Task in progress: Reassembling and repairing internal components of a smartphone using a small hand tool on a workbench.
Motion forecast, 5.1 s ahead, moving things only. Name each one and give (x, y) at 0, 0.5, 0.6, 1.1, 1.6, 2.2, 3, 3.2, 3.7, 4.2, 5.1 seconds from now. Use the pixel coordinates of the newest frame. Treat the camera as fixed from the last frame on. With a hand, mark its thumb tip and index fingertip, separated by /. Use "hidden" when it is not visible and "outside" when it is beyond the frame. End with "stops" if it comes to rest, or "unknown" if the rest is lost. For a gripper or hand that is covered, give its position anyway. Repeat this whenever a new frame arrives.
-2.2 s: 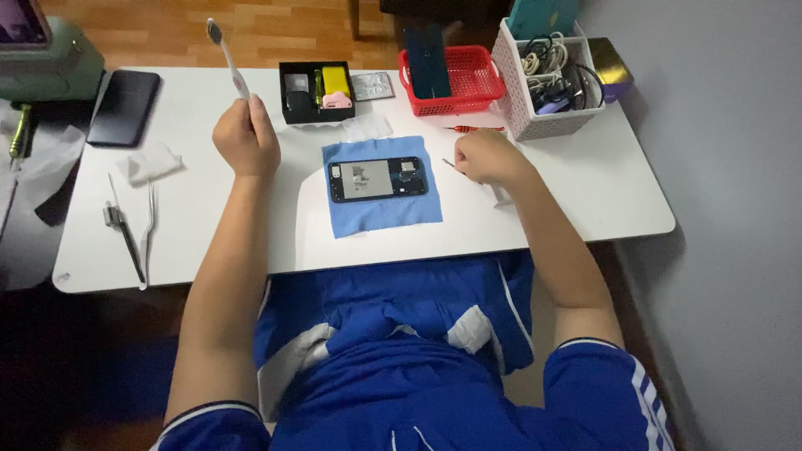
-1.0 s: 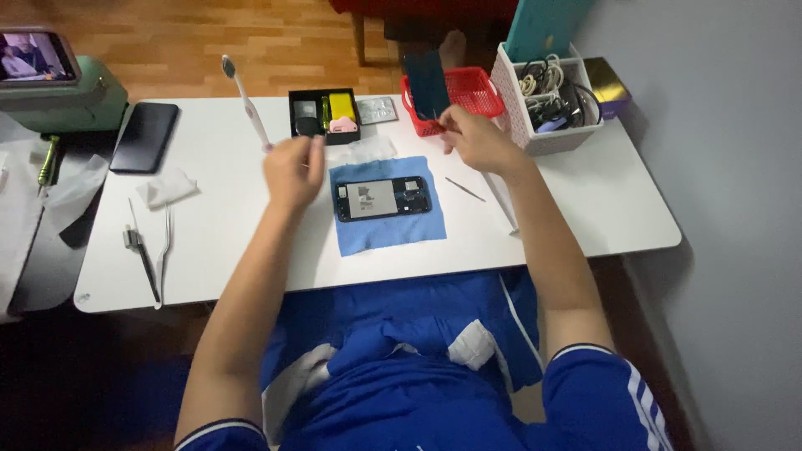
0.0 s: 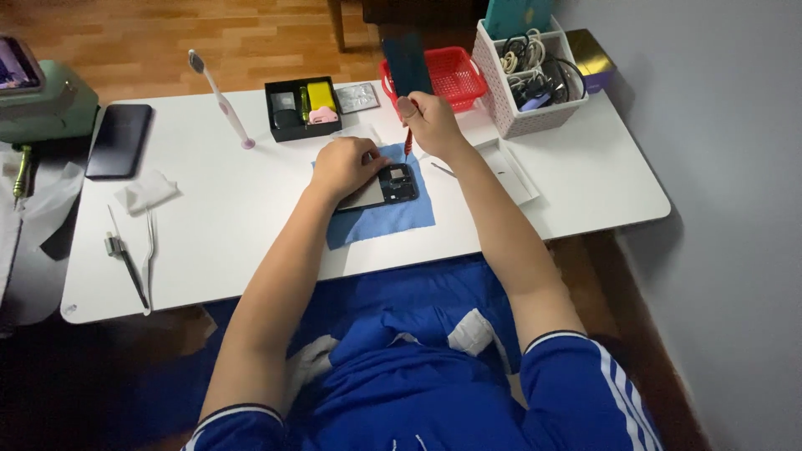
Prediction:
right hand: (394, 95)/(403, 125) (389, 104)/(380, 120) (386, 112)/(372, 98) (376, 131)/(390, 119) (391, 124)/(384, 115) (391, 127)/(376, 106) (390, 128)/(379, 105) (389, 124)/(378, 100) (385, 128)/(379, 98) (387, 127)/(377, 102) (390, 119)/(380, 99)

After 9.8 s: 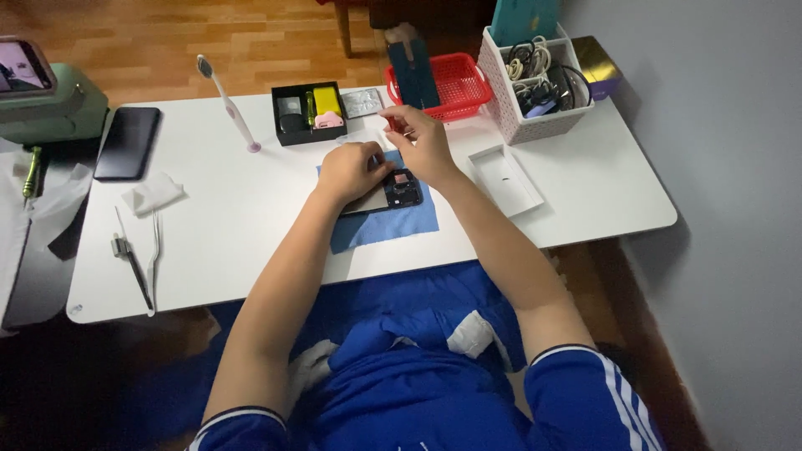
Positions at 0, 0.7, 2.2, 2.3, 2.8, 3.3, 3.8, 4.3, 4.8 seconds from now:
small red screwdriver: (397, 130) (404, 134) (387, 146) (387, 145) (392, 144) (386, 139) (392, 141) stops
right hand: (387, 130)/(378, 110) (405, 118)/(399, 97) (374, 134)/(371, 116) (382, 129)/(373, 115) (387, 126)/(382, 110) (374, 135)/(371, 116) (379, 131)/(379, 112) (377, 133)/(376, 111) (388, 125)/(382, 104)

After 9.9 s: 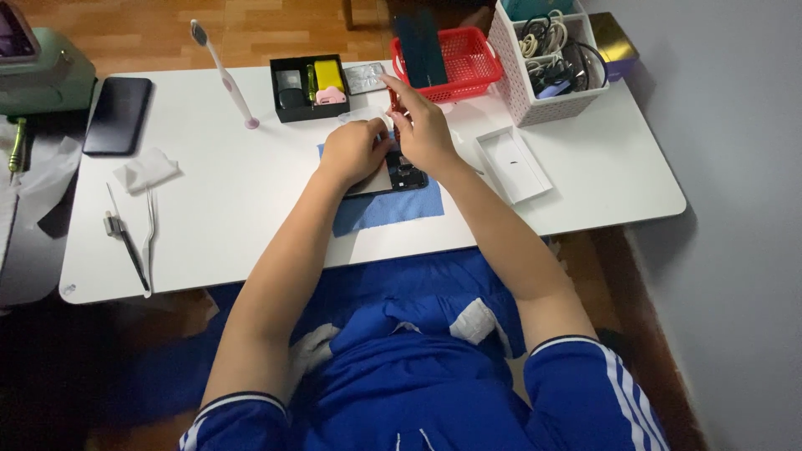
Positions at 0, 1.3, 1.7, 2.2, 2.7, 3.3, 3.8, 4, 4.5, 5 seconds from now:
small red screwdriver: (395, 110) (393, 110) (399, 108) (396, 110) (390, 111) (383, 116) stops
right hand: (390, 115)/(383, 75) (380, 121)/(381, 74) (392, 114)/(393, 70) (390, 117)/(390, 73) (382, 122)/(384, 79) (376, 125)/(372, 89) (376, 124)/(371, 90) (370, 125)/(372, 94) (370, 121)/(373, 91) (369, 125)/(367, 88)

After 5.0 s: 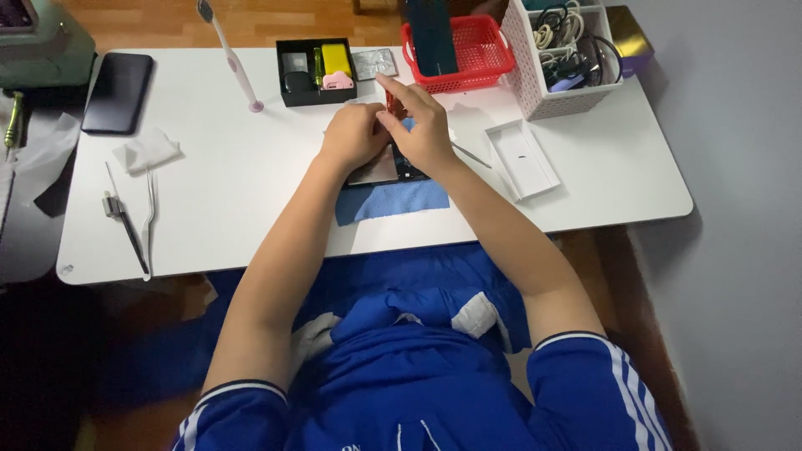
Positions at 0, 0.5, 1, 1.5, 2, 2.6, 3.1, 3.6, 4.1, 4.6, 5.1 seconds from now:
right hand: (378, 113)/(378, 74) (381, 112)/(379, 75) (389, 109)/(383, 75) (381, 113)/(385, 76) (391, 108)/(385, 75) (390, 108)/(386, 75) (379, 112)/(379, 90) (382, 107)/(383, 83) (381, 107)/(382, 85) (380, 109)/(382, 81) (395, 106)/(381, 79)

